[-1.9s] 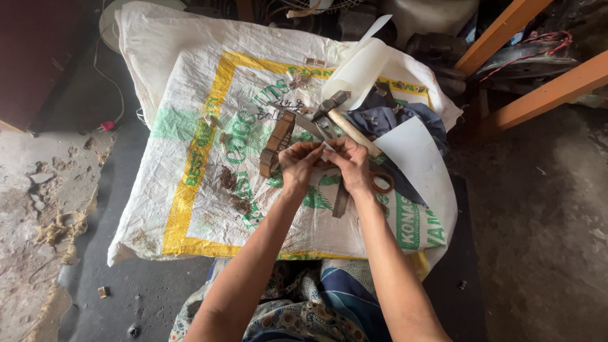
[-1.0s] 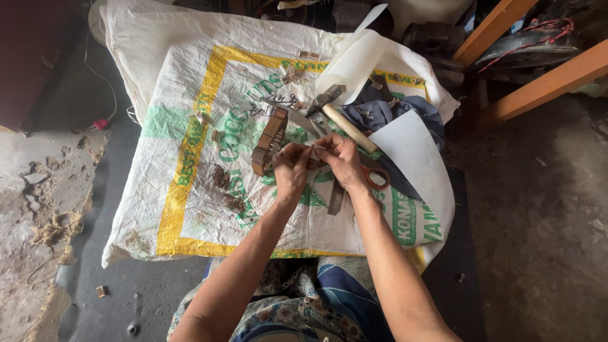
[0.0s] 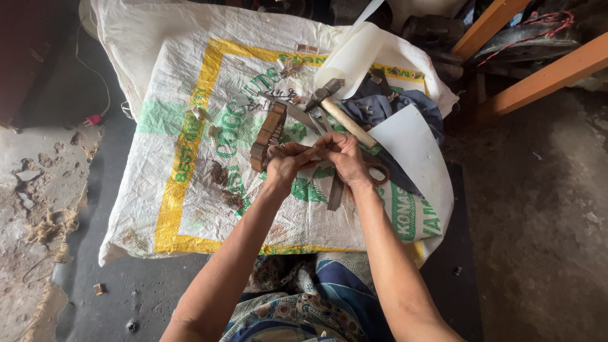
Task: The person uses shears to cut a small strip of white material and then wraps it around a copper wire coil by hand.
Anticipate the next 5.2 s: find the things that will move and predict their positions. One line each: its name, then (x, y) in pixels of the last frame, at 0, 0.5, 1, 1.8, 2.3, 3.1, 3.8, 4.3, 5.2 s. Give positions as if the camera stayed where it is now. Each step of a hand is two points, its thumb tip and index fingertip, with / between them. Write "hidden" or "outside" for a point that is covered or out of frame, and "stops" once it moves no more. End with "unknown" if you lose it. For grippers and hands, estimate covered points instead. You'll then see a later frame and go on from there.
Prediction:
small translucent white plastic piece: (316, 152) (321, 153) (321, 154) (313, 150) (319, 153) (320, 169) (322, 147) (319, 146) (318, 156)
left hand: (314, 149)/(312, 150) (316, 153)/(314, 153) (317, 153)/(314, 154) (313, 154)/(310, 155) (315, 151)/(311, 144) (319, 162)/(320, 158) (321, 140)/(320, 144) (317, 141)/(316, 145) (320, 150)/(318, 154)
right hand: (319, 150)/(318, 145) (323, 153)/(318, 148) (319, 153)/(318, 148) (316, 150)/(318, 149) (322, 147)/(320, 150) (330, 164)/(330, 162) (325, 147)/(328, 149) (321, 150)/(320, 152) (321, 161)/(327, 159)

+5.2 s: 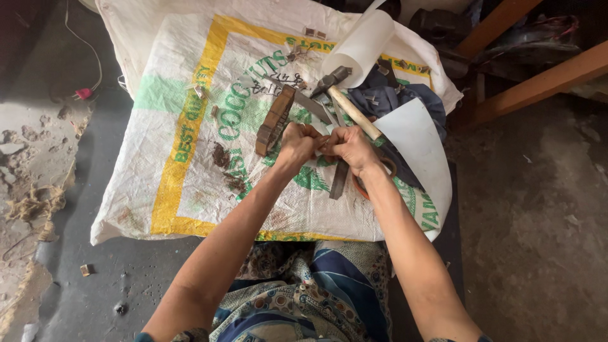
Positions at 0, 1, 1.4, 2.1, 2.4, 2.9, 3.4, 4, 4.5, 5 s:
flat metal blade strip: (340, 175) (346, 151) (344, 167) (387, 134) (381, 135) (378, 141) (360, 104) (372, 126) (363, 133) (359, 132)
small translucent white plastic piece: (320, 145) hidden hidden (319, 150) (317, 154) (318, 153) (323, 152) (329, 151) (326, 161) (326, 160)
left hand: (323, 140)/(321, 143) (311, 149)/(315, 135) (347, 162)/(339, 171) (316, 155)/(315, 138) (320, 161)/(316, 147) (320, 164)/(316, 151) (330, 171)/(321, 170) (324, 152)/(323, 152) (321, 185)/(330, 163) (327, 182)/(327, 172)
right hand: (323, 150)/(330, 149) (341, 178)/(359, 151) (335, 170)/(355, 150) (363, 134)/(361, 135) (358, 139)/(358, 139) (359, 157)/(359, 155) (343, 118)/(344, 117) (352, 141)/(353, 139) (341, 152)/(344, 148) (337, 151)/(343, 146)

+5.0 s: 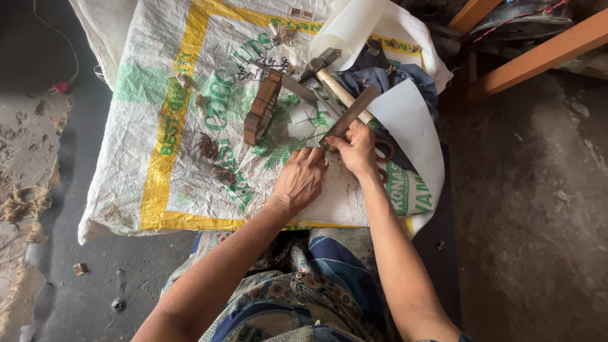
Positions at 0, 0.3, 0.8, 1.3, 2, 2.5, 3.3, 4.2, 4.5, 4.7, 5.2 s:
flat metal blade strip: (350, 116) (343, 112) (333, 107) (331, 104) (330, 105) (331, 107) (351, 133) (338, 163) (355, 145) (342, 155) (337, 170)
small translucent white plastic piece: (316, 146) (316, 145) (314, 144) (313, 142) (310, 141) (311, 143) (316, 151) (316, 156) stops
left hand: (318, 169)/(318, 159) (319, 168)/(320, 151) (319, 168)/(317, 160) (321, 171)/(316, 170) (324, 169)/(318, 162) (321, 171)/(316, 170) (311, 154)/(321, 111) (325, 173)/(312, 120) (323, 177)/(309, 123) stops
right hand: (328, 137)/(334, 131) (324, 137)/(333, 129) (321, 135)/(329, 129) (319, 130)/(329, 126) (320, 134)/(330, 131) (321, 131)/(328, 126) (334, 145)/(333, 140) (333, 157)/(325, 154) (332, 151)/(330, 148) (333, 150)/(327, 149) (331, 159)/(328, 160)

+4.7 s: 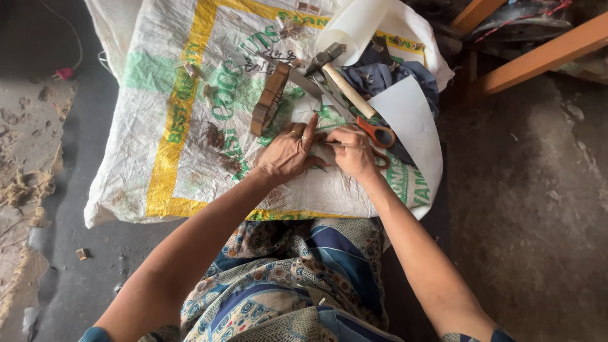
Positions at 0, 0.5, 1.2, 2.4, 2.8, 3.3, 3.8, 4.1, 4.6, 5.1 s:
flat metal blade strip: (344, 145) (340, 160) (337, 141) (335, 164) (335, 170) (329, 154) (333, 86) (329, 92) stops
small translucent white plastic piece: (320, 150) (319, 150) (319, 151) (318, 152) (317, 153) (318, 150) (310, 134) (317, 132) (321, 140) (325, 144)
left hand: (325, 165)/(314, 111) (325, 166)/(315, 115) (324, 166)/(311, 113) (325, 165)/(316, 122) (325, 166)/(317, 122) (326, 169)/(320, 125) (303, 142)/(302, 114) (316, 135)/(313, 130) (318, 131)/(319, 134) (320, 145)/(317, 144)
right hand: (335, 141)/(329, 140) (334, 150)/(330, 150) (333, 140)/(329, 138) (329, 158)/(329, 156) (325, 160)/(330, 153) (328, 151)/(332, 148) (325, 135)/(323, 118) (323, 140)/(323, 131) (324, 140)/(325, 136) (327, 143)/(329, 140)

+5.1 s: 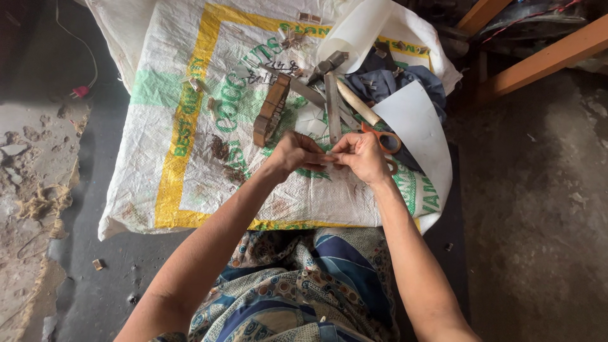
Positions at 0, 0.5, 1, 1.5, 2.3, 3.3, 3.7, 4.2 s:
left hand: (323, 158)/(320, 157) (326, 159)/(321, 158) (329, 161)/(322, 159) (333, 161)/(324, 160) (335, 159)/(325, 158) (323, 150)/(324, 149) (325, 142)/(325, 147) (330, 149)/(326, 150)

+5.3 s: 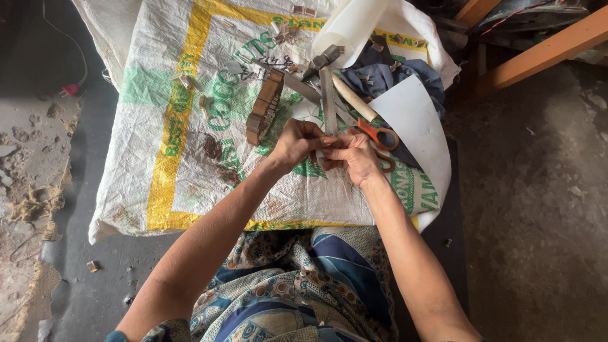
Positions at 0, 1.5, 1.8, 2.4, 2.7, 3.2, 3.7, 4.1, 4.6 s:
flat metal blade strip: (329, 103) (329, 103) (329, 103) (370, 108) (349, 116) (339, 108) (329, 107) stops
left hand: (332, 141)/(324, 144) (320, 134)/(318, 141) (329, 142)/(319, 143) (318, 168)/(318, 151) (323, 167)/(321, 150) (324, 166)/(316, 163) (324, 168)/(313, 169) (325, 169)/(316, 165) (325, 169)/(317, 164)
right hand: (326, 151)/(325, 148) (325, 147)/(321, 149) (342, 129)/(346, 128) (339, 125)/(341, 126) (327, 140)/(330, 139) (322, 141)/(325, 135) (321, 138)/(329, 132) stops

